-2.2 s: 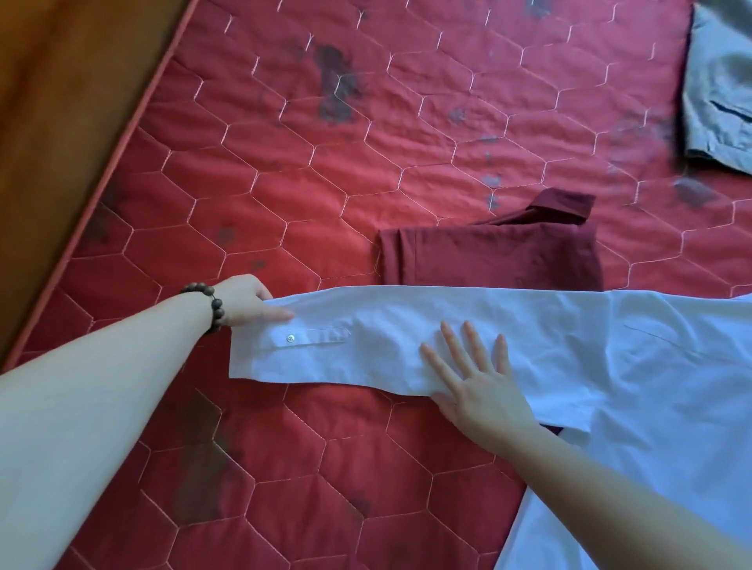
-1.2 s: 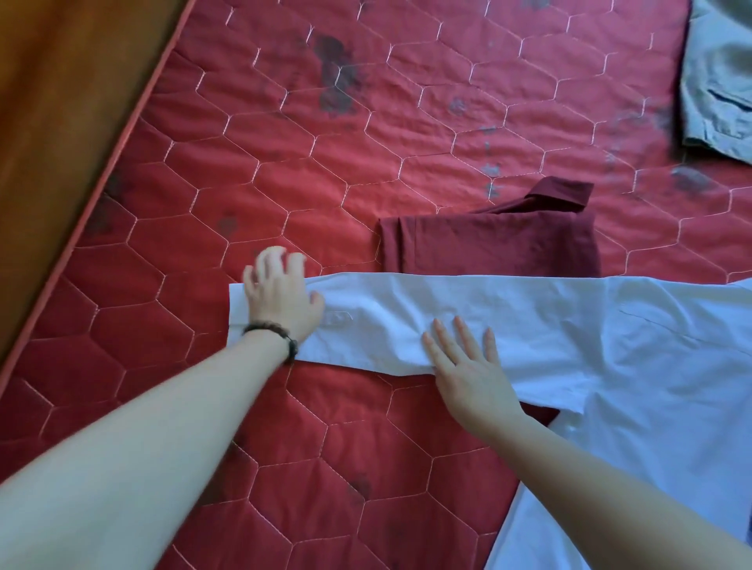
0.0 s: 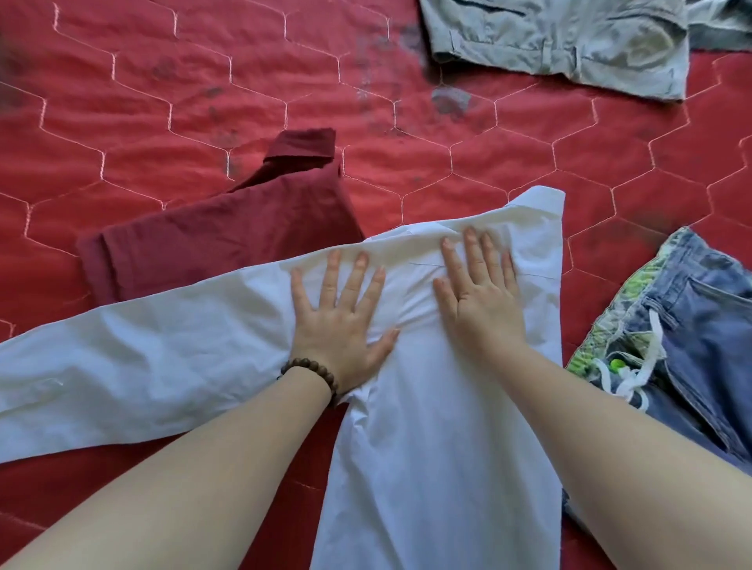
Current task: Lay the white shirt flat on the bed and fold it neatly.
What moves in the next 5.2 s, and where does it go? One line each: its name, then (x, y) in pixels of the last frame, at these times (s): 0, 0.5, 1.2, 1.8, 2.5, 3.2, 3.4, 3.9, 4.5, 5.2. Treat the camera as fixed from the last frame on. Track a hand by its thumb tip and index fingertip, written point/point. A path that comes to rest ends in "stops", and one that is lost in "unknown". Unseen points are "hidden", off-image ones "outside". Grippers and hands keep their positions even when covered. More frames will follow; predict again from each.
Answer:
white shirt: (405, 364) (396, 385) (310, 373) (180, 384) (325, 426) (466, 398) (459, 402) (483, 414) (455, 412) (454, 391)
left hand: (393, 323)/(375, 268) (384, 369)/(375, 306) (63, 428)/(19, 377) outside (200, 450)/(78, 360) (387, 388)/(410, 326) (410, 384)/(429, 330) (485, 365)/(470, 333) (400, 345)/(392, 355) (448, 352)/(446, 302)
right hand: (441, 276)/(450, 237) (388, 378)/(397, 336) (148, 398)/(153, 340) (11, 461)/(17, 381) (135, 300)/(98, 286) (700, 363)/(682, 354) (693, 359)/(681, 364) (747, 339)/(697, 339) (477, 385)/(476, 339) (469, 342)/(485, 297)

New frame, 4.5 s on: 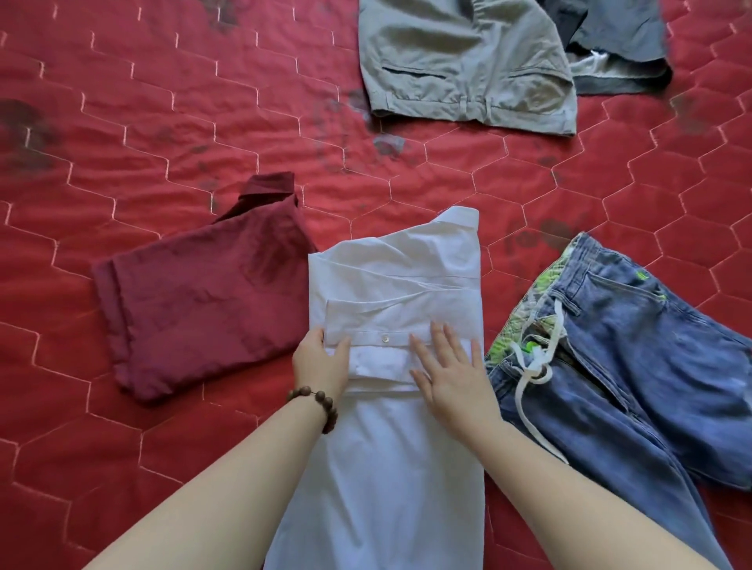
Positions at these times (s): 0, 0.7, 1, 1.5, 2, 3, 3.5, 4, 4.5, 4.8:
white shirt: (394, 388) (397, 374) (398, 385) (389, 433) (376, 479) (391, 421) (392, 414) (391, 410) (389, 421) (390, 403)
left hand: (346, 335)/(339, 343) (391, 343)/(388, 301) (381, 341)/(376, 300) (366, 510)/(363, 452) outside (317, 499)/(302, 500) (301, 449)/(306, 459) (293, 466)/(269, 494) (319, 417)/(308, 437) (308, 412)/(301, 428)
right hand: (412, 366)/(412, 329) (407, 333)/(420, 296) (409, 336)/(423, 299) (396, 505)/(402, 457) outside (464, 521)/(455, 534) (477, 442)/(474, 463) (459, 518)/(455, 537) (407, 474)/(420, 433) (405, 439)/(415, 396)

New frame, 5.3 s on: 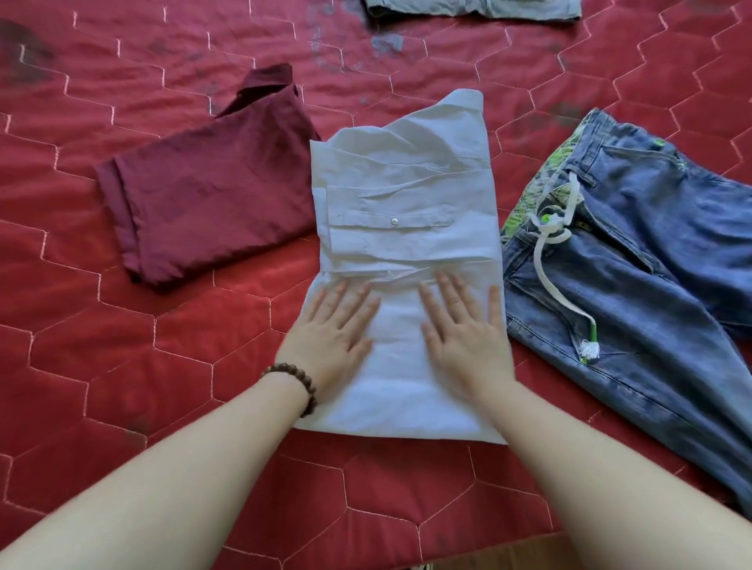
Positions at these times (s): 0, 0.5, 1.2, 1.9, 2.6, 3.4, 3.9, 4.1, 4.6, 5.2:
white shirt: (405, 276) (407, 276) (423, 169) (415, 171) (414, 168) (412, 185) (406, 186) (406, 184) (404, 199) (406, 193)
left hand: (368, 330)/(376, 287) (307, 351)/(359, 340) (314, 131)/(314, 160) (334, 122)/(333, 140) (380, 233)/(340, 214) (322, 188)/(316, 195) (314, 157)/(316, 175) (309, 153)/(291, 151) (382, 198)/(378, 171) (334, 191)/(325, 175)
right hand: (424, 321)/(423, 284) (516, 379)/(470, 354) (529, 160)/(520, 188) (491, 155)/(493, 168) (497, 220)/(501, 229) (496, 178)/(513, 175) (477, 126)/(473, 132) (485, 129)/(487, 128) (417, 176)/(421, 143) (447, 166)/(474, 114)

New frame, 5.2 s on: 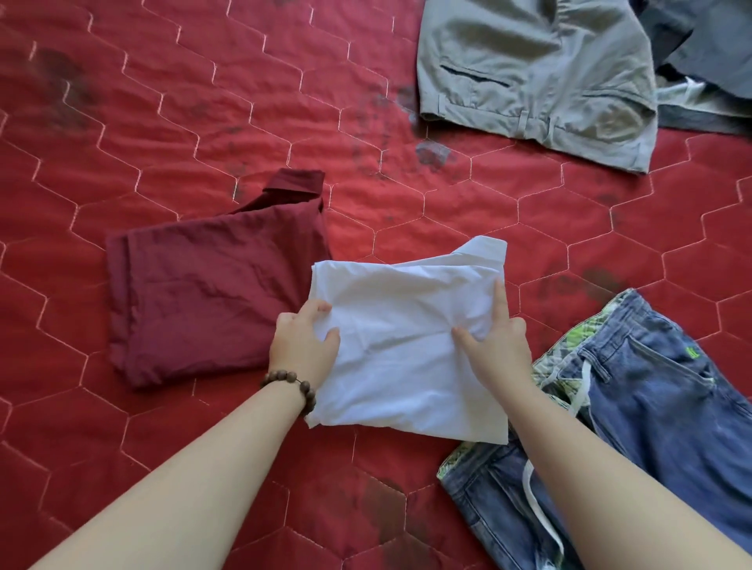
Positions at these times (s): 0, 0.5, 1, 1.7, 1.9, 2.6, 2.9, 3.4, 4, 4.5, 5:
white shirt: (407, 344) (441, 374) (402, 350) (266, 289) (271, 295) (264, 289) (265, 285) (264, 286) (272, 293) (276, 296) (278, 293)
left hand: (333, 326)/(329, 302) (384, 382)/(384, 332) (310, 346)/(303, 290) (132, 282)/(129, 239) (141, 288)/(137, 247) (121, 338)/(120, 364) (142, 368)/(140, 367) (121, 337)/(122, 344) (123, 236)/(106, 255) (121, 229)/(125, 241) (216, 283)/(213, 242)
right hand: (456, 323)/(499, 275) (501, 359)/(509, 313) (462, 341)/(465, 288) (297, 257)/(278, 208) (301, 263)/(286, 216) (310, 303)/(317, 316) (313, 336)/(315, 336) (313, 291)/(319, 290) (301, 210)/(303, 220) (293, 204)/(298, 209) (222, 277)/(210, 239)

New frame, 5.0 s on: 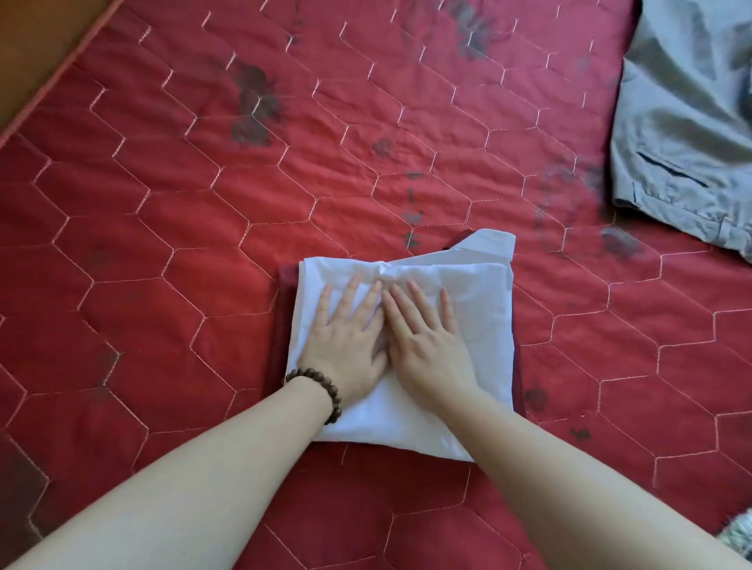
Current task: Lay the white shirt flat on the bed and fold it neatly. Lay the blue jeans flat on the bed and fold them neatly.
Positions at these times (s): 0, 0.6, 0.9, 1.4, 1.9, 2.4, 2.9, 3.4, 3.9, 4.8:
white shirt: (405, 347) (405, 348) (403, 358) (403, 357) (393, 355) (398, 356) (423, 379) (463, 375) stops
blue jeans: (738, 535) (738, 535) (738, 535) (738, 535) (738, 535) (738, 535) (738, 535) (738, 535) outside hidden
folded maroon shirt: (283, 317) (283, 317) (283, 317) (283, 317) (270, 306) (521, 380) (521, 380) (521, 380) (521, 380) hidden
left hand: (387, 341)/(384, 291) (385, 329)/(365, 277) (379, 365)/(374, 317) (338, 356)/(334, 319) (294, 361)/(303, 318) (375, 387)/(361, 332) (497, 474)/(481, 403) outside/(693, 542) outside unknown
right hand: (393, 334)/(387, 290) (433, 308)/(441, 269) (388, 380)/(391, 340) (457, 371)/(464, 329) (475, 339)/(464, 295) (438, 380)/(451, 334) (603, 500)/(599, 440) outside outside unknown

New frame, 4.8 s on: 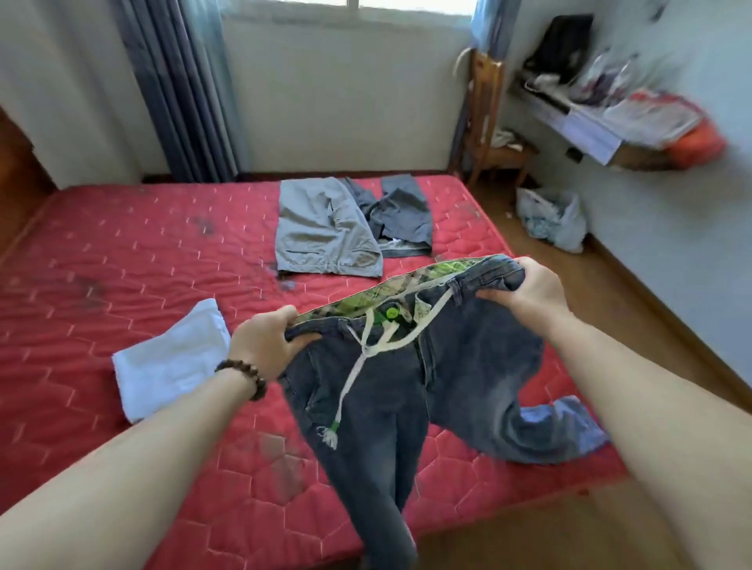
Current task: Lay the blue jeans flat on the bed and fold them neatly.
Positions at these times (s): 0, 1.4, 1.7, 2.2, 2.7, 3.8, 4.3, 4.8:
blue jeans: (411, 376) (367, 222) (395, 189) (363, 38) (345, 85) (222, 241) (160, 275) (240, 199)
left hand: (320, 332)/(291, 334) outside outside unknown
right hand: (474, 293)/(497, 275) outside outside outside unknown

